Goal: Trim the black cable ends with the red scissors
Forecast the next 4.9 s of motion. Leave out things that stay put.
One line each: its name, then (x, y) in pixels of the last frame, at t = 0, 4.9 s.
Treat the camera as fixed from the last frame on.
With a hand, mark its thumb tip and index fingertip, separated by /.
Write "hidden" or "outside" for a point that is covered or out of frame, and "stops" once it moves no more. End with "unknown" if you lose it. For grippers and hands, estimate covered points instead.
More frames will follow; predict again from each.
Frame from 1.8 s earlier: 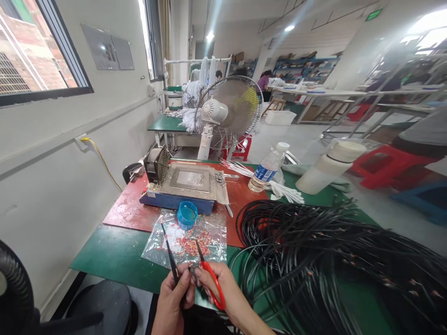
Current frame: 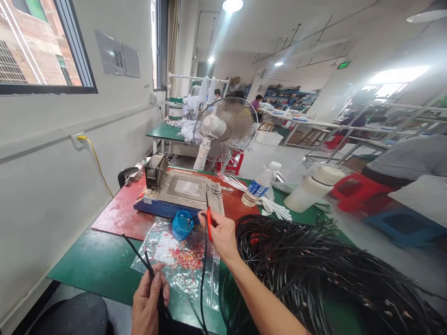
red scissors: (209, 219) (196, 183)
single black cable: (204, 265) (200, 232)
right hand: (201, 215)/(198, 217) (192, 181)/(198, 189)

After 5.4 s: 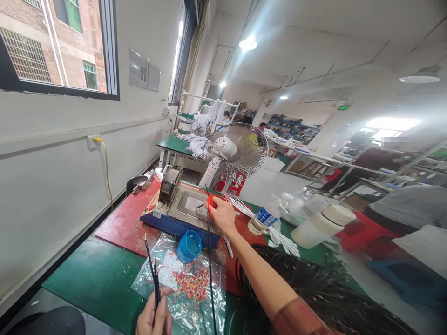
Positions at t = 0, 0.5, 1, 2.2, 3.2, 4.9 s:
red scissors: (210, 204) (230, 270) outside (223, 318) outside hidden
small bunch of black cables: hidden (156, 310) (172, 328) (178, 325) (178, 326) hidden
single black cable: (210, 258) (226, 303) (203, 334) outside outside hidden
right hand: (207, 201)/(209, 208) (217, 257)/(215, 259) outside (229, 312)/(223, 314) outside unknown

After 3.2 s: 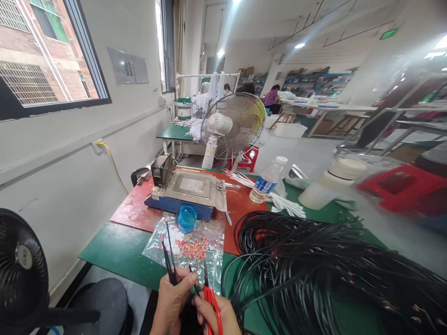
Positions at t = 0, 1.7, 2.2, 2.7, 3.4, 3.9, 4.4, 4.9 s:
red scissors: (210, 300) hidden hidden (223, 287) (209, 296) (208, 293) (213, 279) (206, 273)

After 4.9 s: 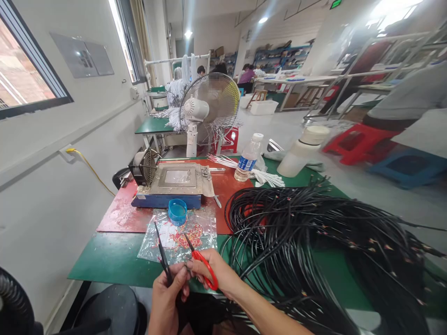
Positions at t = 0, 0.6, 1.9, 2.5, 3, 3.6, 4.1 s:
small bunch of black cables: (166, 266) (168, 273) (167, 276) (169, 275) (170, 274) (170, 275) (169, 279)
left hand: (187, 267)/(189, 270) (184, 270)/(188, 283) (181, 271)/(186, 287) (184, 269)/(188, 282) (185, 270)/(189, 286) (185, 272)/(190, 287) (188, 274)/(190, 290)
right hand: (186, 262)/(192, 276) (185, 257)/(190, 282) (185, 261)/(188, 284) (188, 263)/(190, 283) (188, 259)/(190, 283) (187, 261)/(191, 283) (186, 262)/(197, 280)

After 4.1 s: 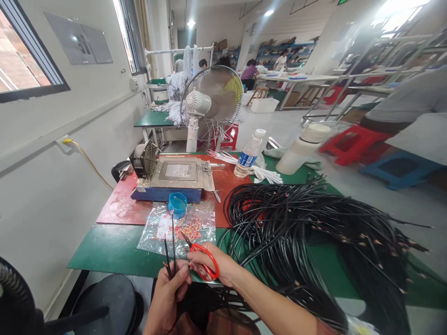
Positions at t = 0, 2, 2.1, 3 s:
red scissors: (200, 258) (183, 284) (185, 280) (190, 203)
small bunch of black cables: (170, 268) hidden (162, 268) (150, 243)
single black cable: hidden (177, 272) (177, 268) (194, 237)
right hand: (186, 253)/(197, 269) (182, 287)/(178, 287) (184, 282)/(183, 283) (182, 198)/(184, 202)

